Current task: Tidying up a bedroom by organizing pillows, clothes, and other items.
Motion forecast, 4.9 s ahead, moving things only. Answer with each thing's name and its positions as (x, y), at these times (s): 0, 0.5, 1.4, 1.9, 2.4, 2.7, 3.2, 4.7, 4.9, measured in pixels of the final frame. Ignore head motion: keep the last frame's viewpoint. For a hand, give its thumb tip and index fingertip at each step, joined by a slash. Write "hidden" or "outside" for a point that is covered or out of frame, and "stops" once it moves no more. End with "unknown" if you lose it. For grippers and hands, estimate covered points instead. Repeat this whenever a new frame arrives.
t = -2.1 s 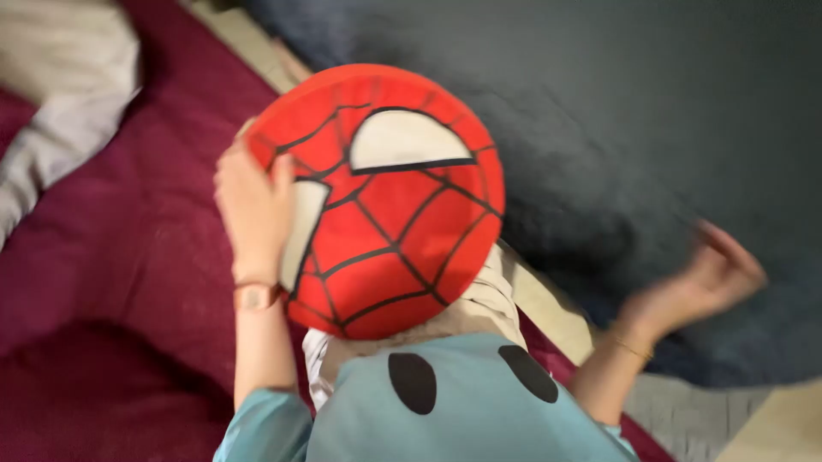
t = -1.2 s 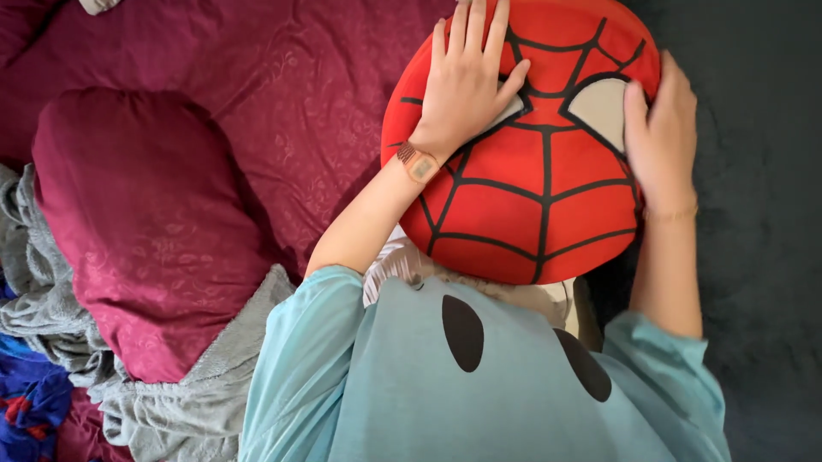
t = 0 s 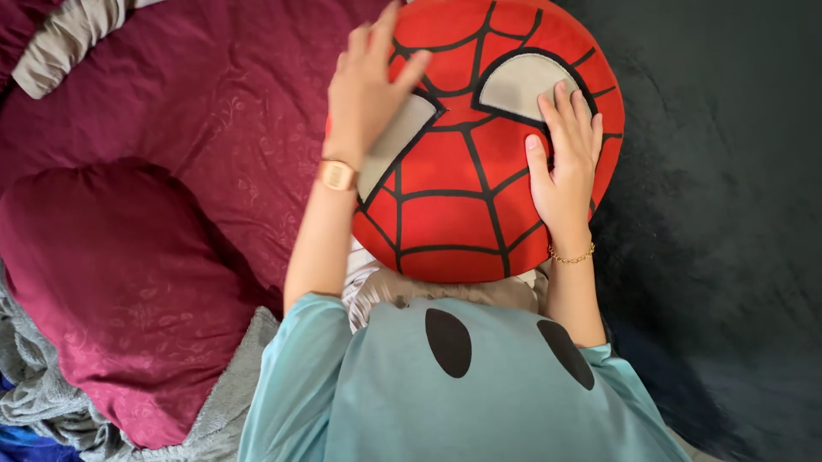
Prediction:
left hand: (431, 63)/(398, 3) (303, 140)/(270, 108) (323, 163)/(313, 132) (484, 282)/(512, 255) (278, 154)/(246, 131) (415, 162)/(417, 116) (410, 120)/(399, 63) (360, 92)/(334, 71) (360, 89)/(356, 69)
right hand: (530, 136)/(541, 97) (537, 135)/(545, 99) (535, 134)/(544, 99) (549, 128)/(555, 100) (552, 135)/(553, 126) (438, 184)/(473, 132) (428, 249)/(422, 212) (630, 215)/(602, 190) (633, 134)/(632, 106)

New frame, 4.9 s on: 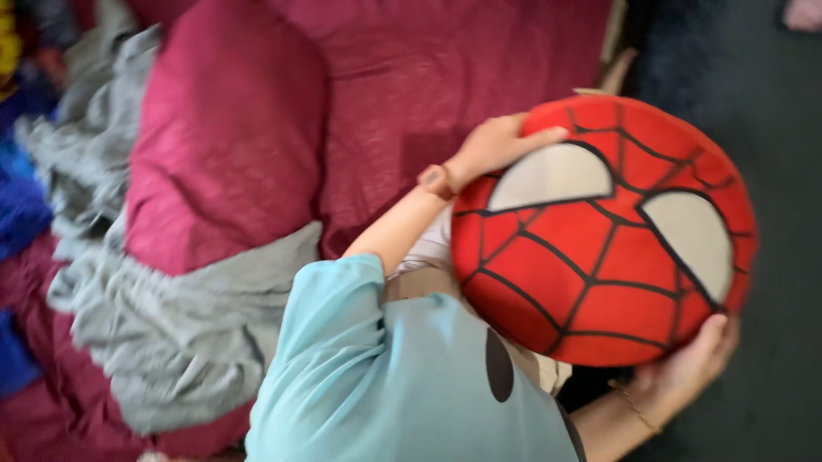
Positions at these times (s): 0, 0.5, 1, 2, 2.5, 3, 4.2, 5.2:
round red Spider-Man cushion: (604, 231) (655, 171) (623, 202) (615, 197) (594, 200) (592, 198) (579, 200) (610, 192)
left hand: (560, 138)/(552, 122) (525, 179)/(544, 158) (506, 191)/(538, 166) (554, 224)/(583, 178) (533, 65)/(534, 22) (685, 222)/(708, 190) (482, 198)/(480, 154) (515, 137)/(521, 78)
right hand: (727, 323)/(731, 303) (768, 323)/(745, 285) (596, 236)/(643, 206) (582, 272)/(641, 259) (588, 292)/(653, 295) (587, 295)/(647, 290) (592, 101)/(616, 79) (550, 324)/(666, 307)

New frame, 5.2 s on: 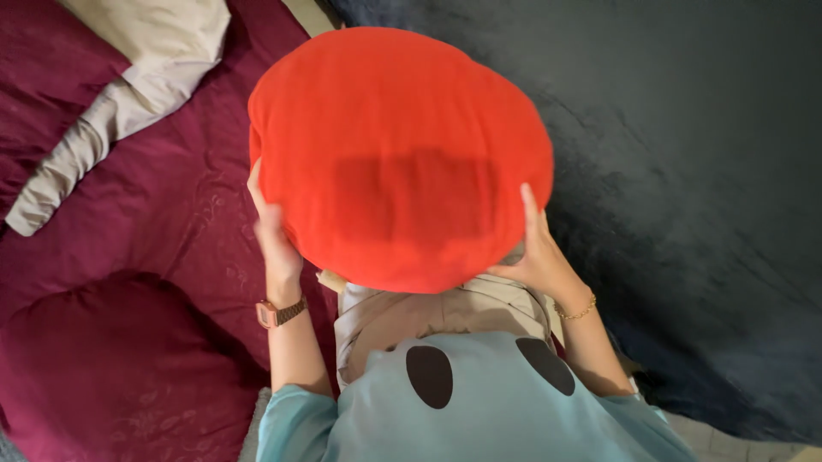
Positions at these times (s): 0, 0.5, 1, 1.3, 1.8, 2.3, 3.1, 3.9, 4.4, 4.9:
round red Spider-Man cushion: (401, 158) (489, 128) (490, 134) (452, 156) (420, 178) (423, 174) (428, 192) (756, 394) (704, 449) (703, 446)
left hand: (294, 201)/(255, 158) (343, 147)/(292, 89) (390, 115)/(333, 50) (356, 111)/(327, 85) (476, 211)/(460, 156) (299, 162)/(286, 143) (323, 180)/(330, 155) (739, 361)/(789, 322) (666, 406)/(698, 387) (633, 388)/(677, 375)
right hand: (480, 273)/(527, 181) (604, 169)/(647, 144) (686, 156)/(671, 142) (589, 135)/(569, 141) (492, 171)/(498, 133) (472, 176)/(479, 135) (520, 122)/(531, 110) unknown

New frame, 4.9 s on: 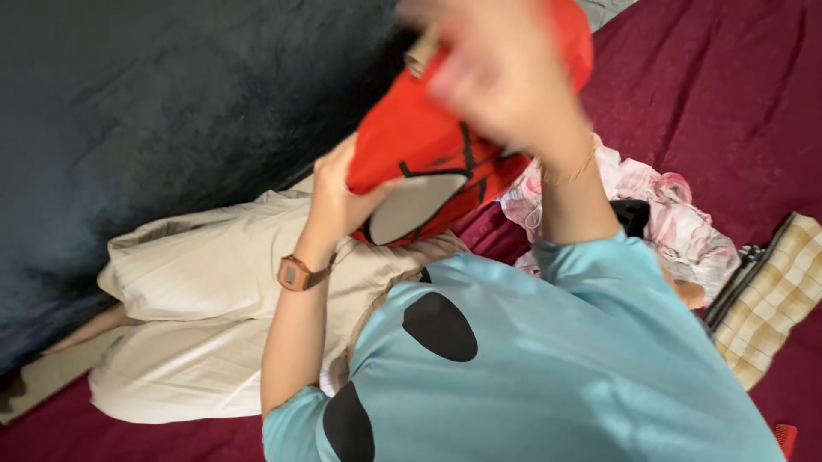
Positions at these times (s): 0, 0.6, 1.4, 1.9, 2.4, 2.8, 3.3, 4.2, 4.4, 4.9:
round red Spider-Man cushion: (462, 115) (391, 112) (390, 110) (392, 109) (403, 122) (389, 110) (331, 146) (311, 154) (298, 162) (237, 111)
left hand: (398, 179)/(382, 130) (336, 179)/(315, 148) (337, 178)/(314, 146) (337, 182)/(310, 139) (368, 192)/(347, 158) (332, 169)/(272, 111) (372, 118)/(300, 24) (319, 159)/(267, 114) (267, 191)/(251, 155) (114, 226)/(59, 195)
right hand: (443, 44)/(461, 18) (553, 70)/(563, 62) (556, 44)/(566, 44) (561, 13)/outside (382, 79)/(373, 59) (477, 25)/(481, 7) (383, 77)/(420, 82) (286, 134)/(283, 65) (353, 66)/(337, 39) (402, 9)/(395, 5)

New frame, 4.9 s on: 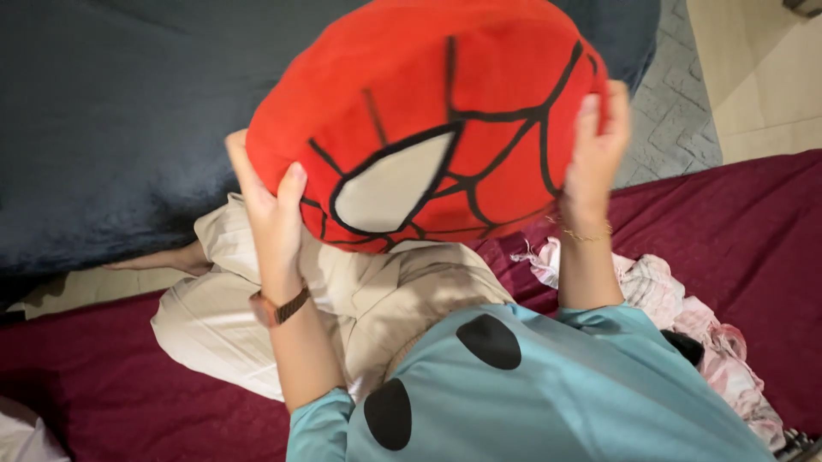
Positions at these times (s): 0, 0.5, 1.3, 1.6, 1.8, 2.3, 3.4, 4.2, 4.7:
round red Spider-Man cushion: (426, 122) (463, 178) (512, 96) (478, 177) (459, 177) (463, 190) (461, 180) (475, 149) (446, 175)
left hand: (297, 171)/(266, 133) (443, 211)/(425, 176) (332, 174)/(254, 117) (490, 219)/(460, 135) (471, 206)/(443, 172) (441, 237)/(424, 213) (445, 227)/(431, 199) (479, 211)/(444, 97) (426, 219)/(410, 144)
right hand: (587, 94)/(577, 89) (469, 171)/(465, 121) (694, 65)/(672, 42) (455, 162)/(464, 158) (498, 132)/(486, 122) (575, 116)/(552, 104) (560, 109)/(539, 86) (436, 173)/(456, 141) (557, 127)/(535, 92)

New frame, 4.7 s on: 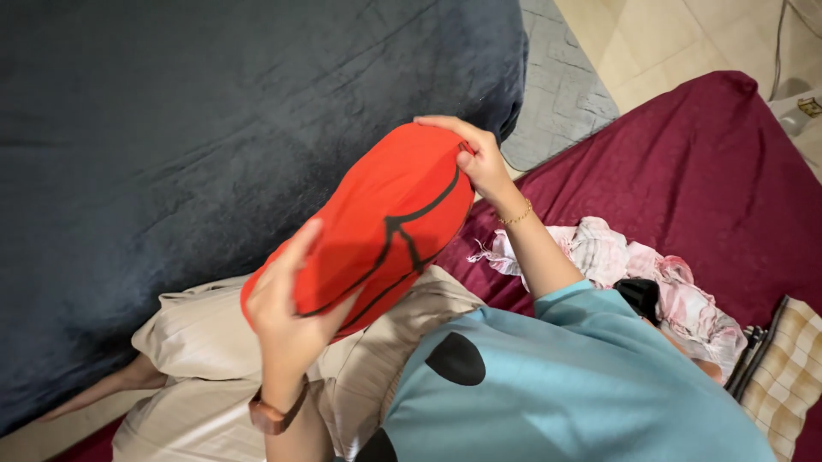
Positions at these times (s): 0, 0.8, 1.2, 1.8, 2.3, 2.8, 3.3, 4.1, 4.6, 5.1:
round red Spider-Man cushion: (366, 234) (414, 218) (375, 234) (327, 277) (360, 310) (368, 317) (381, 329) (353, 275) (336, 279) (332, 237)
left hand: (359, 284)/(314, 224) (376, 288)/(336, 211) (346, 311)/(350, 270) (184, 282)/(194, 267) (178, 367)/(243, 349) (172, 364)/(248, 352) (167, 406)/(257, 381) (273, 314)/(282, 298) (204, 318)/(233, 327) (161, 295)/(180, 279)
right hand: (454, 156)/(426, 124) (352, 304)/(359, 258) (445, 160)/(423, 147) (500, 202)/(444, 212) (370, 247)/(327, 216) (385, 250)/(325, 189) (297, 217)/(272, 237) (490, 323)/(428, 299) (445, 238)/(432, 233) (446, 243)/(440, 228)

